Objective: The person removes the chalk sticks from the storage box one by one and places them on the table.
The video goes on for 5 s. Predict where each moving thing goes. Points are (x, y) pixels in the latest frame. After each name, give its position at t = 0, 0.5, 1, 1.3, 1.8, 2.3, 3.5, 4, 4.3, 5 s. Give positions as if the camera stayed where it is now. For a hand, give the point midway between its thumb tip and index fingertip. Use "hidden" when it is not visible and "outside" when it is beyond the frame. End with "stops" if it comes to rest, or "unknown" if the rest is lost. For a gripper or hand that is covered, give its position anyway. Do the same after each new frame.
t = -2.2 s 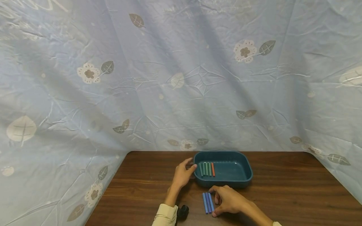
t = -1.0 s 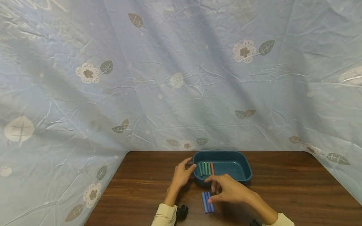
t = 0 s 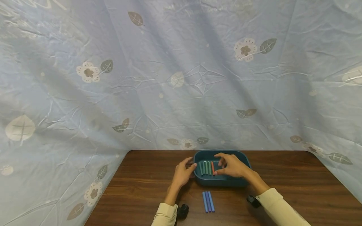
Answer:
red chalk stick: (213, 168) (213, 168) (214, 167) (214, 168) (214, 169) (213, 169) (213, 166) (213, 170) (213, 173) (213, 187)
right hand: (213, 163) (212, 165) (213, 166) (212, 167) (211, 168) (212, 169) (211, 165) (211, 169) (211, 172) (210, 186)

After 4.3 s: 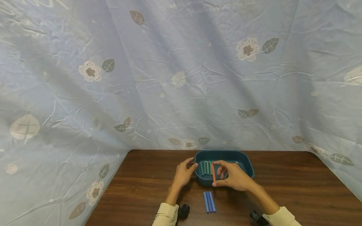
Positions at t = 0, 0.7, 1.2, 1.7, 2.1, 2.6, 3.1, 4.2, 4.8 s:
red chalk stick: (214, 173) (214, 187) (215, 194) (215, 199) (215, 200) stops
right hand: (212, 172) (211, 186) (212, 193) (213, 197) (213, 200) (213, 201) (213, 198) (212, 179) (214, 167)

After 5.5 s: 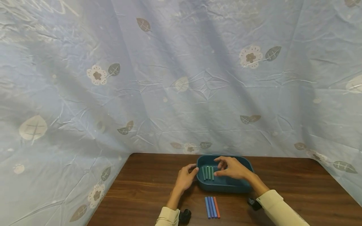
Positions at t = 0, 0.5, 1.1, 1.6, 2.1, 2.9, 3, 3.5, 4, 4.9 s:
green chalk stick: (213, 173) (213, 173) (213, 173) (213, 173) (214, 170) (217, 170) (217, 171) (218, 178) (218, 189) (220, 204)
right hand: (213, 166) (213, 171) (212, 172) (211, 173) (213, 170) (215, 169) (216, 169) (217, 177) (217, 187) (218, 202)

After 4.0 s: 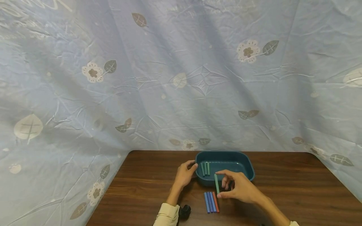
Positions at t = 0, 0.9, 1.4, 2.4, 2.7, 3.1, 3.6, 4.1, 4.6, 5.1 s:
green chalk stick: (217, 184) (218, 199) (218, 200) stops
right hand: (216, 182) (217, 197) (216, 198) (216, 197) (214, 191) (212, 178) (211, 165) (211, 163) (211, 165) (209, 166)

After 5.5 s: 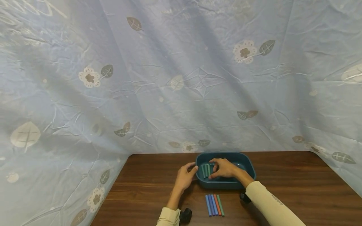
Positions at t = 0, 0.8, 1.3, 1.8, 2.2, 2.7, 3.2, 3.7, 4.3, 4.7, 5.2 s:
green chalk stick: (209, 171) (209, 171) (210, 171) (211, 171) (211, 169) (211, 172) (211, 182) (215, 192) (222, 201) (223, 204) (223, 205)
right hand: (208, 169) (208, 170) (208, 170) (209, 169) (209, 168) (209, 171) (209, 181) (213, 190) (220, 199) (221, 202) (221, 204)

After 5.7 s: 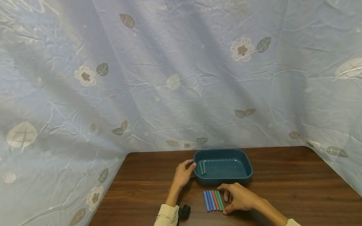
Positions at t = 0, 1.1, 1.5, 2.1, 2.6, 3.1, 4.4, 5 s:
right hand: (219, 200) (213, 183) (208, 172) (206, 164) (208, 163) (206, 164) (202, 166) (205, 163)

